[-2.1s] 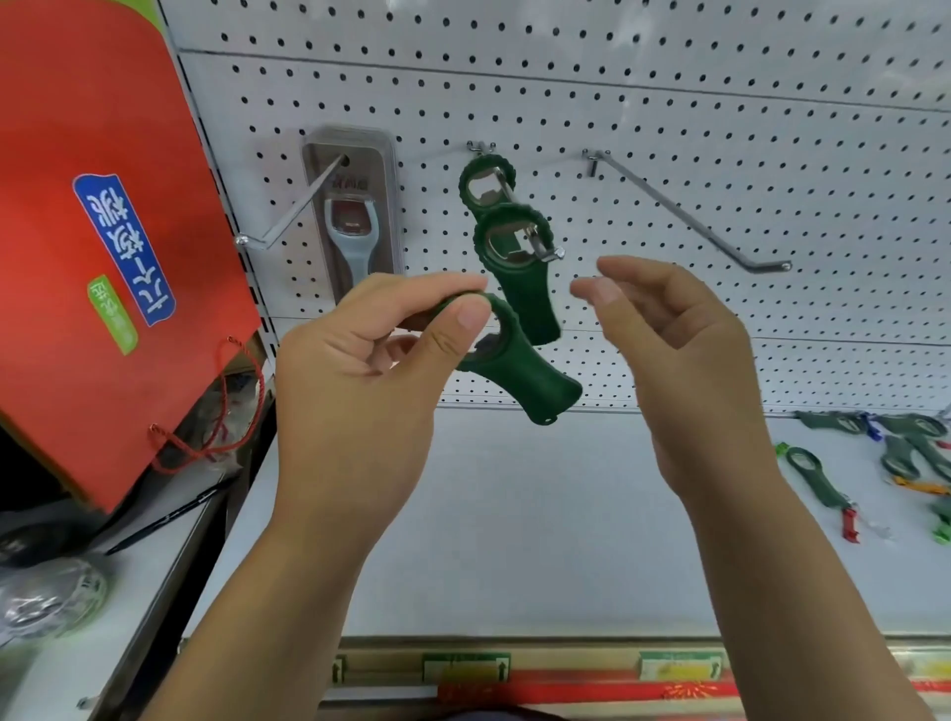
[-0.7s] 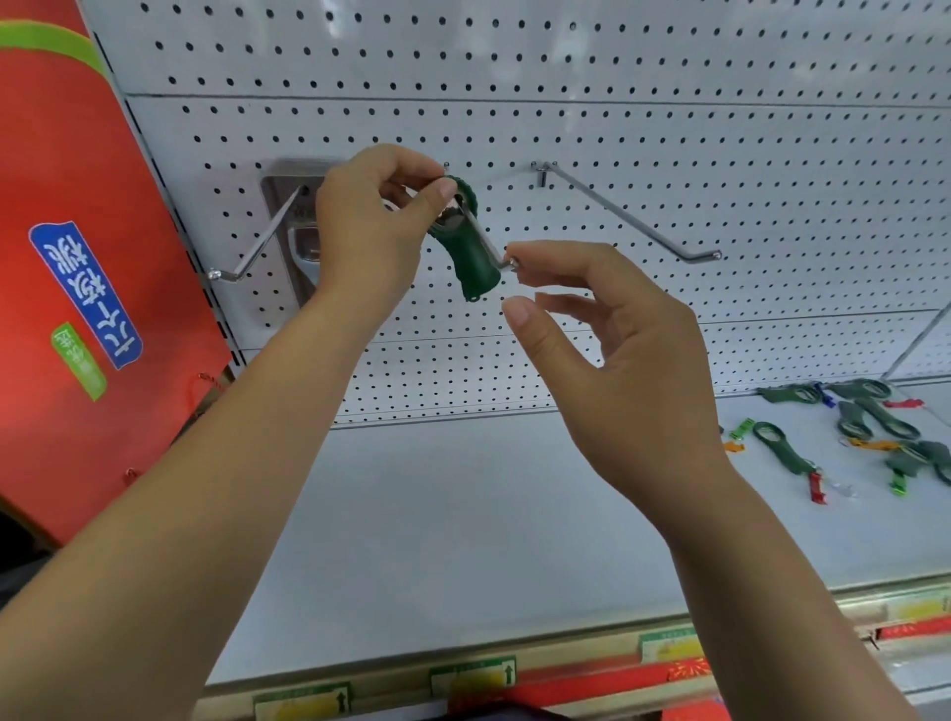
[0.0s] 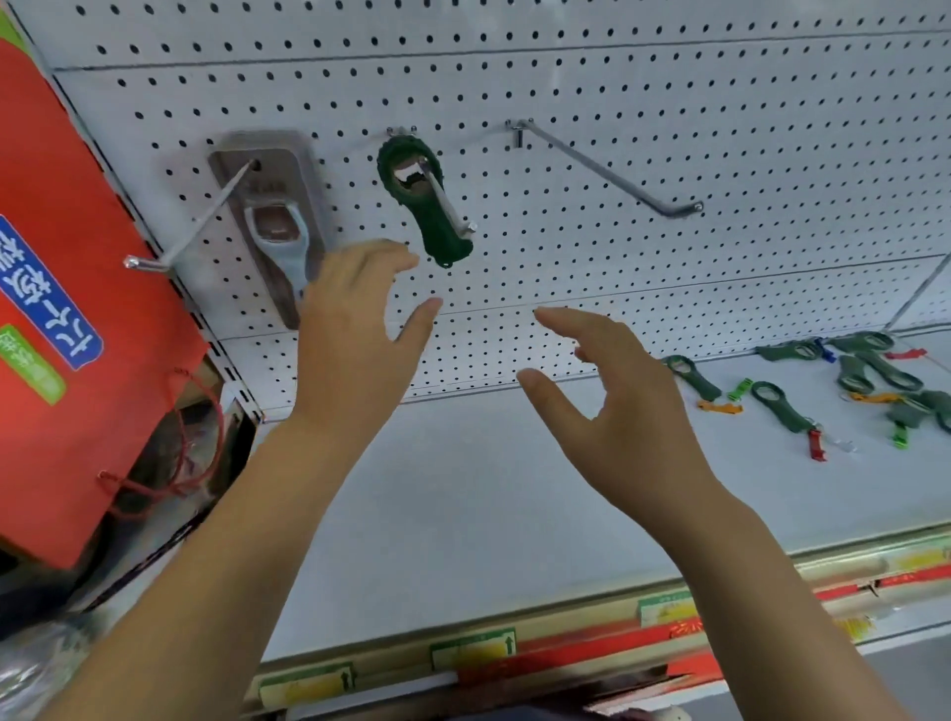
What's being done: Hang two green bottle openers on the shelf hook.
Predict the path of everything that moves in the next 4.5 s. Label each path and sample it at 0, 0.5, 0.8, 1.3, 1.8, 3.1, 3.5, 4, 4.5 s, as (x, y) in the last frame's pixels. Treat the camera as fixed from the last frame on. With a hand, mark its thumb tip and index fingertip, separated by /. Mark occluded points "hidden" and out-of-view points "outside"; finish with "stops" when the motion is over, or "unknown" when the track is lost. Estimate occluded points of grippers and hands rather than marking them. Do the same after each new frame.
green bottle opener: (692, 378) (692, 378) (692, 378) (692, 378) (692, 378) (663, 399) (560, 416) (447, 352) (398, 346)
green bottle opener: (782, 407) (782, 407) (782, 407) (778, 394) (779, 391) (750, 384) (651, 416) (562, 319) (483, 279)
left hand: (433, 299)/(410, 266) (607, 437)/(588, 394) (695, 414)/(667, 383) (705, 396)/(675, 380) (704, 386)/(670, 361) (623, 372)/(628, 383) (510, 386)/(522, 391) (367, 324)/(393, 325) (321, 300)/(349, 308)
right hand: (527, 375)/(538, 313) (705, 450)/(717, 414) (808, 419)/(814, 407) (776, 405)/(785, 393) (774, 395)/(786, 402) (738, 398)/(737, 380) (627, 435)/(639, 401) (533, 353)/(572, 271) (459, 309)/(482, 238)

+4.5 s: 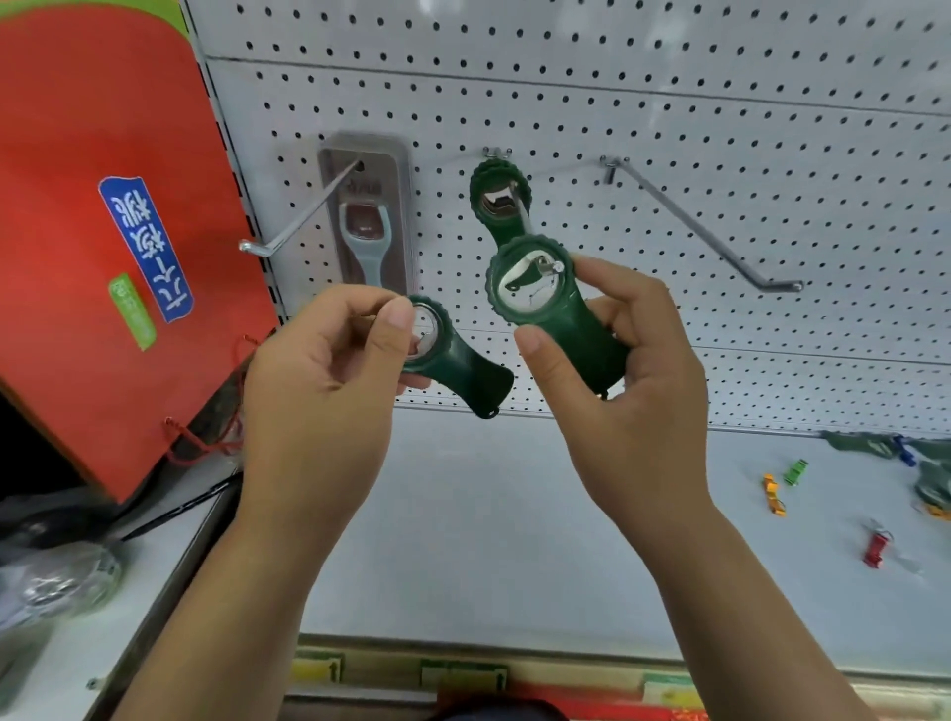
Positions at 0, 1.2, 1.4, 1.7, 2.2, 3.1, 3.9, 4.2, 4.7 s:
green bottle opener: (458, 361) (555, 335) (561, 332) (541, 300) (517, 246) (499, 225) stops
green bottle opener: (557, 315) (530, 336) (525, 340) (525, 340) hidden hidden hidden hidden hidden
left hand: (396, 305)/(420, 317) (531, 222)/(544, 244) (530, 227)/(535, 250) (510, 220)/(507, 238) (490, 178)/(474, 192) (566, 421)/(561, 377) (925, 552)/(896, 514) outside/(946, 538) outside
right hand: (525, 337)/(563, 273) (605, 326)/(596, 259) (631, 321)/(610, 255) (584, 320)/(564, 261) (545, 326)/(544, 267) (661, 478)/(674, 419) outside outside outside

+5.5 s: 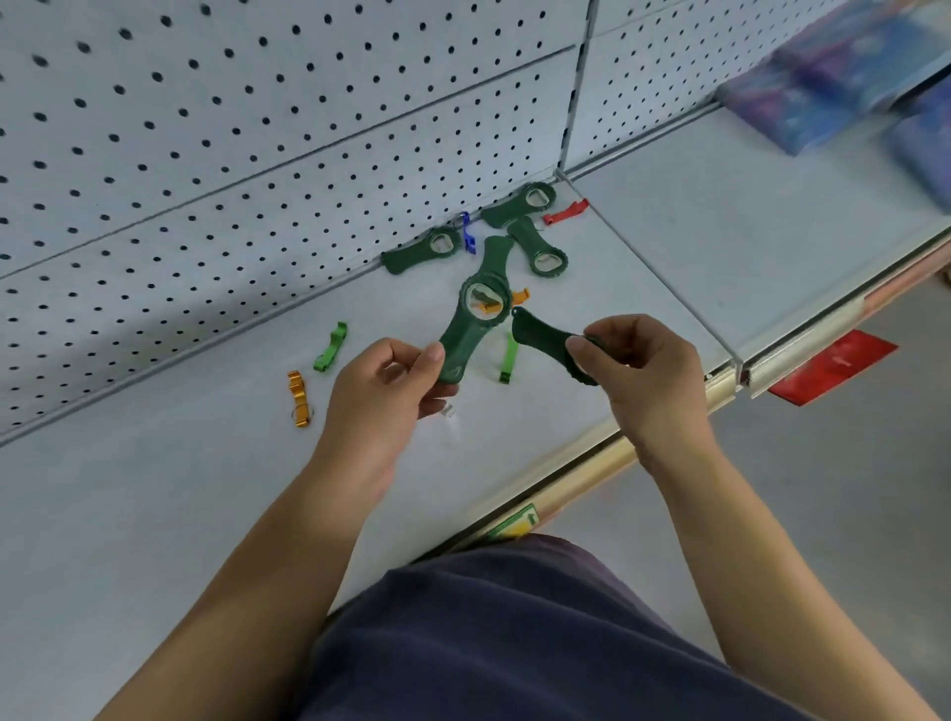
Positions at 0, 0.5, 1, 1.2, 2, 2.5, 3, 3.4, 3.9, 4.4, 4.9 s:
green bottle opener: (473, 324) (123, 465) outside hidden hidden hidden hidden hidden hidden hidden hidden
green bottle opener: (556, 343) (277, 486) outside outside hidden hidden hidden hidden hidden hidden hidden
left hand: (434, 347)/(433, 367) (109, 548)/(148, 480) outside unknown
right hand: (573, 337)/(586, 335) (271, 469)/(291, 426) outside unknown

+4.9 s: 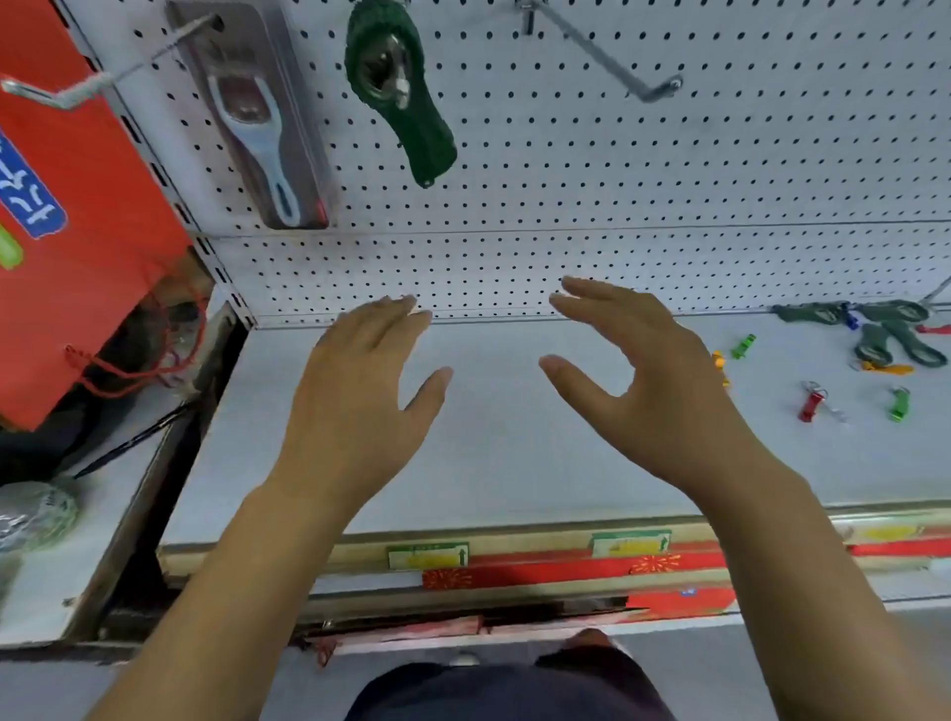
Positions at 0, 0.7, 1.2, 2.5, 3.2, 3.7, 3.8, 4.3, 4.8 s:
green bottle opener: (874, 343) (874, 343) (874, 343) (894, 359) (859, 346) (839, 287) (795, 295) (519, 334) (368, 287)
green bottle opener: (915, 342) (915, 342) (915, 342) (943, 344) outside (920, 338) (870, 334) (623, 350) (431, 297)
left hand: (441, 370)/(419, 317) (752, 418)/(731, 379) (855, 388)/(831, 367) (884, 360)/(860, 351) (840, 330)/(834, 331) (809, 281)/(813, 275) (764, 287)/(771, 278) (480, 307)/(489, 286) (316, 240)/(294, 212)
right hand: (550, 361)/(558, 296) (860, 455)/(864, 422) outside outside outside outside (928, 322)/(917, 312) (651, 329)/(647, 313) (462, 254)/(461, 228)

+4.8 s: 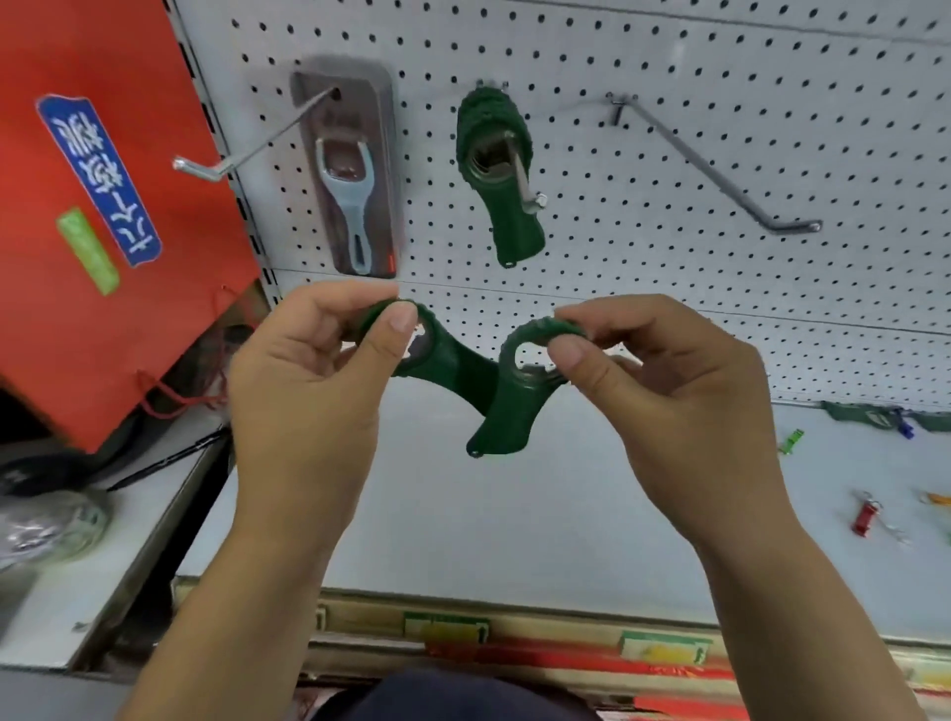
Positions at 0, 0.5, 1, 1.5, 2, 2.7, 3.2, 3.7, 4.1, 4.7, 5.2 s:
green bottle opener: (446, 358) (431, 333) (453, 332) (577, 278) (530, 241) (507, 203) stops
green bottle opener: (520, 387) (531, 253) (529, 273) (521, 286) (517, 270) hidden hidden hidden hidden hidden hidden
left hand: (410, 313)/(398, 288) (402, 285)/(397, 247) (414, 264)/(412, 235) (534, 173)/(536, 126) (500, 165)/(487, 140) (492, 134)/(491, 116) (518, 360)/(509, 327) (684, 477)/(670, 430) (846, 436)/(823, 402) (866, 412)/(849, 400) (859, 422)/(843, 413)
right hand: (560, 350)/(565, 327) (544, 151)/(569, 140) (551, 179)/(527, 164) (638, 191)/(593, 196) (559, 228)/(537, 207) (540, 231)/(539, 200) (614, 406)/(635, 348) (770, 522)/(788, 485) outside outside (945, 423)/outside

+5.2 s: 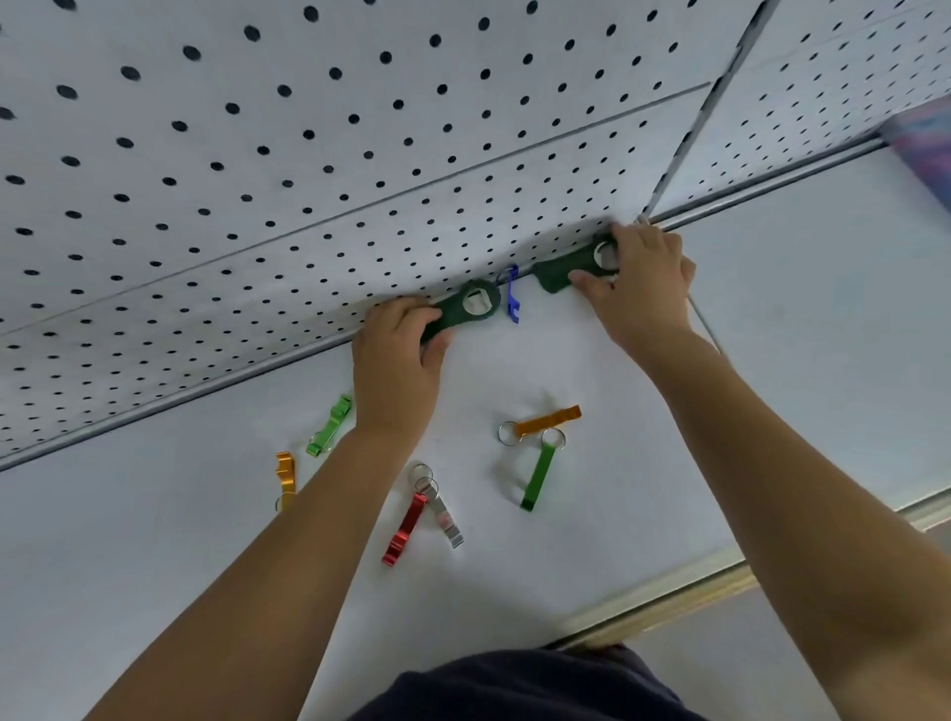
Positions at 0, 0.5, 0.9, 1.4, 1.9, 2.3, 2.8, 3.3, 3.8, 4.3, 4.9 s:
green bottle opener: (458, 309) (441, 320) (379, 389) (83, 608) outside hidden hidden hidden hidden hidden hidden
green bottle opener: (576, 265) (586, 290) (536, 443) (291, 616) outside hidden hidden hidden hidden hidden hidden
left hand: (444, 333)/(432, 319) (441, 343)/(434, 328) (393, 425)/(396, 413) (109, 673)/(116, 580) outside unknown
right hand: (575, 271)/(613, 230) (580, 300)/(595, 294) (527, 459)/(534, 448) (282, 630)/(300, 610) outside unknown

